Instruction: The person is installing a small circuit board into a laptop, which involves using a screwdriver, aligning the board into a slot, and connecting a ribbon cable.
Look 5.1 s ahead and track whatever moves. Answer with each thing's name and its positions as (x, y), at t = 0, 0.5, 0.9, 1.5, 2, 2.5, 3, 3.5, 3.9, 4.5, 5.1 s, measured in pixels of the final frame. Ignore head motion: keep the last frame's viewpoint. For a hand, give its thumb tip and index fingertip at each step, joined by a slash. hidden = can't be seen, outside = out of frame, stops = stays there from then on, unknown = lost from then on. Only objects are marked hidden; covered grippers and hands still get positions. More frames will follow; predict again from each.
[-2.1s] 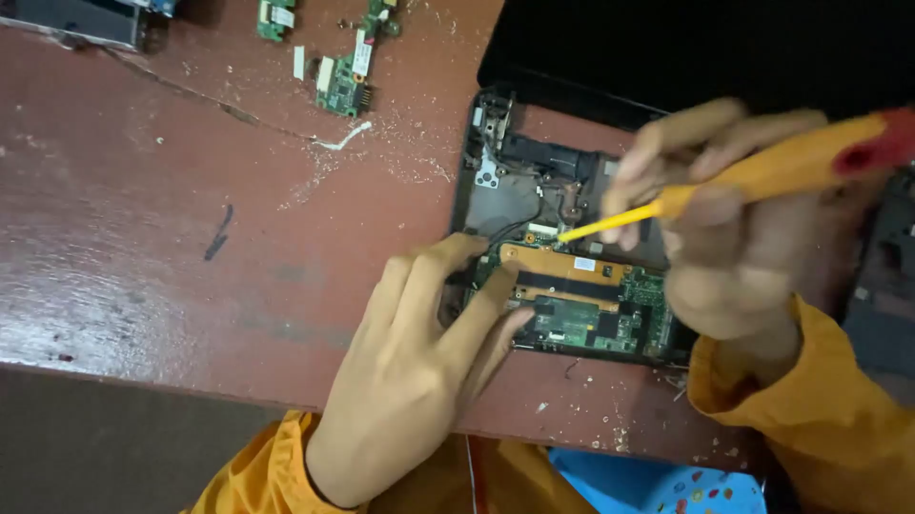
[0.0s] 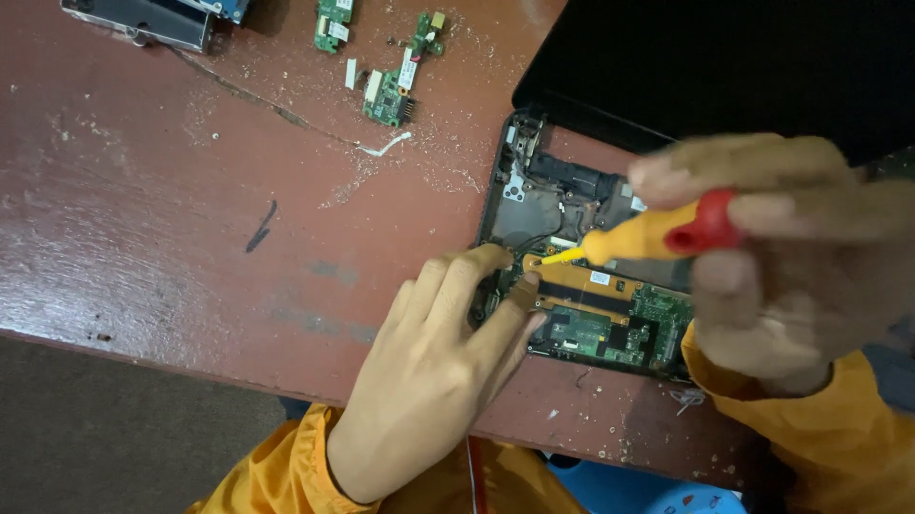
yellow screwdriver with red cap: (643, 237) (643, 272) (631, 267) (702, 221) (728, 285) (683, 387) (676, 377) (667, 322) (764, 158) (734, 231) (682, 245)
tiny screw: hidden hidden hidden hidden hidden (420, 315) (417, 317) (433, 283) (483, 274) (574, 256) (565, 259)
left hand: (536, 316)/(531, 275) (537, 319)/(530, 276) (395, 257)/(388, 264) (204, 146)/(188, 165) (383, 286)/(380, 272) (403, 319)/(371, 270) (418, 330)/(390, 293) (457, 327)/(396, 222) (513, 356)/(523, 248) (519, 335)/(534, 275) (520, 332)/(537, 273)
right hand: (711, 255)/(754, 201) (589, 298)/(726, 256) (716, 258)/(653, 341) (645, 251)/(758, 186) (727, 319)/(667, 263) (637, 388)/(638, 371) (624, 378)/(625, 351) (619, 339)/(657, 265) (734, 185)/(725, 148) (671, 250)/(674, 221) (642, 232)/(607, 225)

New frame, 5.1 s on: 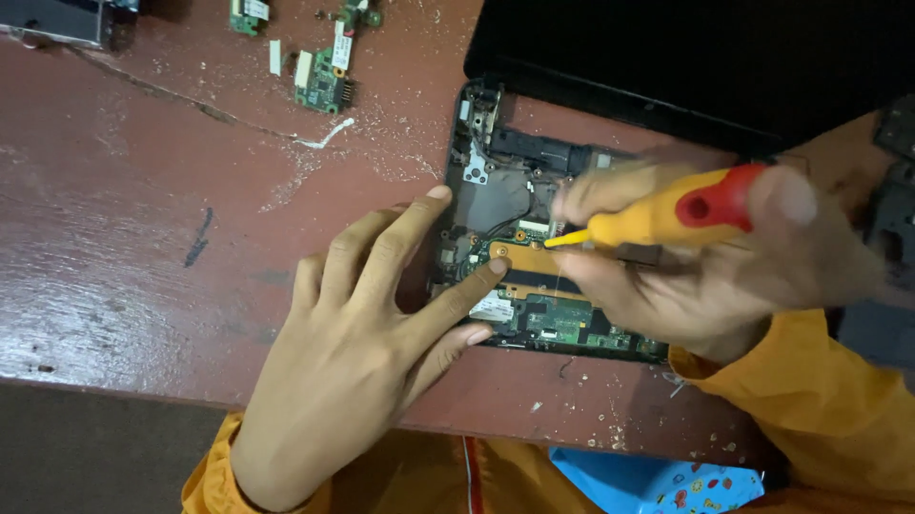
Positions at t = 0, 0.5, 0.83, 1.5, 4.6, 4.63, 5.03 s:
yellow screwdriver with red cap: (658, 220) (661, 255) (669, 255) (666, 261) hidden hidden (817, 261)
small L-shaped green circuit board: (337, 54) (337, 54) (337, 54) (337, 54) (488, 138) (490, 136) (662, 121)
tiny screw: (533, 244) (533, 249) (541, 254) (556, 253) hidden hidden hidden
left hand: (485, 328)/(499, 263) (483, 334)/(499, 269) (485, 334)/(498, 269) (485, 330)/(495, 271) (537, 239)/(481, 182) (561, 250)/(504, 200) (631, 349)/(653, 171)
right hand: (613, 209)/(577, 203) (758, 242)/(674, 267) (688, 262)/(740, 207) (589, 274)/(785, 234) (694, 254)/(682, 200) (686, 258)/(654, 202) (656, 198)/(612, 135)

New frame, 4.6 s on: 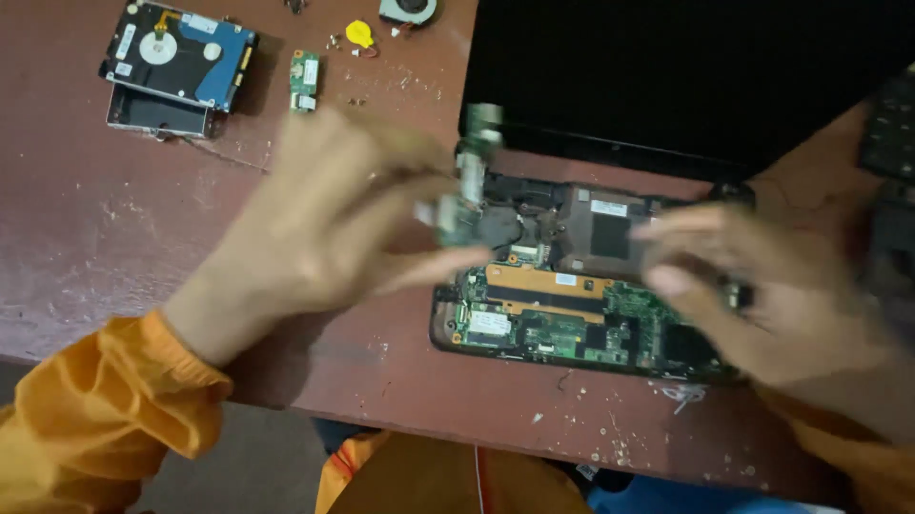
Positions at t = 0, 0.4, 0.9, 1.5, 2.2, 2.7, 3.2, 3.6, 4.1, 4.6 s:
small L-shaped green circuit board: (470, 178) (592, 153) (507, 180) (492, 180) (498, 205) (500, 208) (503, 203) (513, 206) (512, 212) (522, 211)
left hand: (515, 257)/(473, 223) (569, 331)/(564, 188) (445, 194)/(474, 149) (460, 171)/(459, 147) (429, 211)/(461, 183) (428, 215)/(450, 201) (467, 211)/(471, 188) (512, 268)/(487, 245) (489, 236)/(461, 243) (509, 223)/(499, 234)
right hand: (646, 268)/(619, 224) (598, 215)/(563, 170) (554, 204)/(559, 170) (526, 224)/(529, 200) (534, 231)/(525, 224) (538, 225)/(522, 225) (536, 218)/(523, 218) (548, 222)/(529, 214) (566, 219)/(536, 222) (550, 225)/(544, 226)

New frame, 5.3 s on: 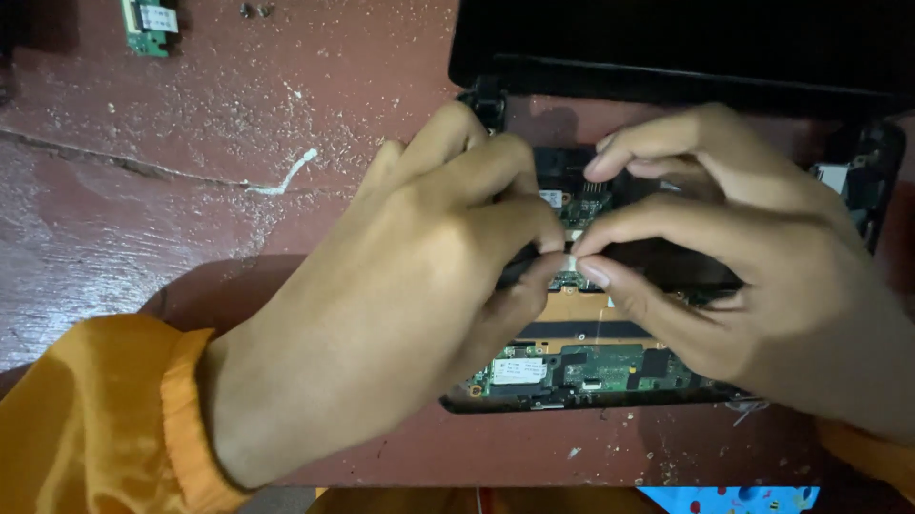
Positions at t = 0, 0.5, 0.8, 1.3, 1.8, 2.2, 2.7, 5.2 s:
yellow screwdriver with red cap: outside outside outside outside outside outside outside (876, 253)
left hand: (553, 265)/(543, 265) (526, 259)/(518, 278) (559, 266)/(539, 279) (524, 257)/(528, 309) (563, 279)/(561, 296) (570, 303)/(566, 278) (556, 285)/(577, 245) outside
right hand: (583, 266)/(575, 243) (596, 258)/(595, 249) (595, 267)/(591, 252) (603, 270)/(589, 265) (598, 280)/(595, 273) (592, 292)/(591, 273) (632, 263)/(623, 203) (910, 251)/(886, 224)

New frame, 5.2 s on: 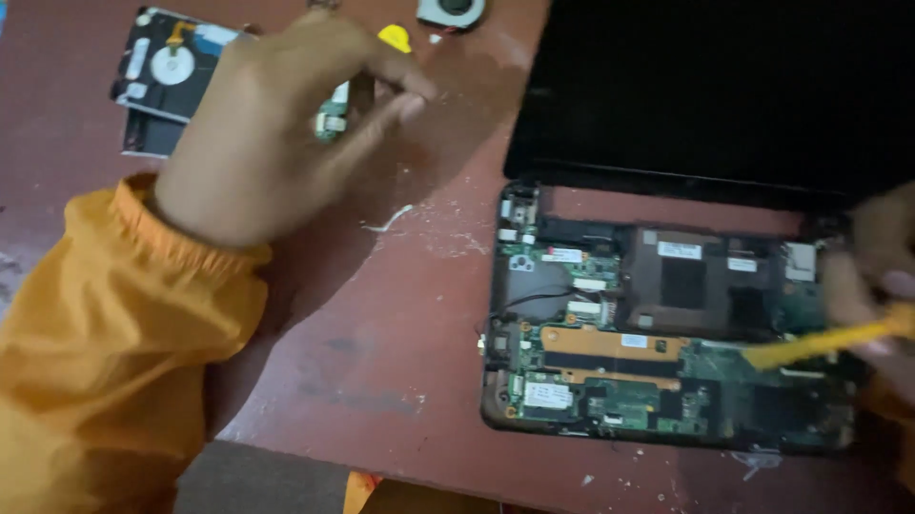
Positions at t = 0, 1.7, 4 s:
yellow screwdriver with red cap: (879, 328) (854, 282) (708, 273)
left hand: (421, 120)/(427, 112) (571, 287)/(583, 279) (567, 291)/(601, 281)
right hand: (871, 305)/(851, 285) (770, 287)/(766, 258) (704, 302)/(821, 254)

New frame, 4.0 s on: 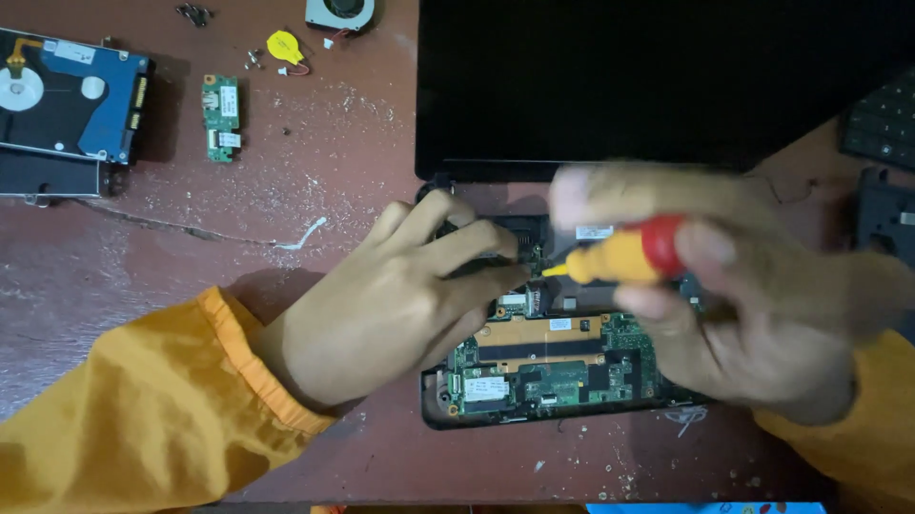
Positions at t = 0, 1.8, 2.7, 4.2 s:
yellow screwdriver with red cap: (622, 257) (647, 249) (670, 256) (750, 279)
left hand: (496, 287)/(527, 273) (277, 133)/(266, 141) (423, 245)/(398, 272) (480, 276)/(483, 261)
right hand: (616, 288)/(699, 242) (605, 277)/(725, 194) (596, 291)/(759, 228) (683, 279)/(732, 250)

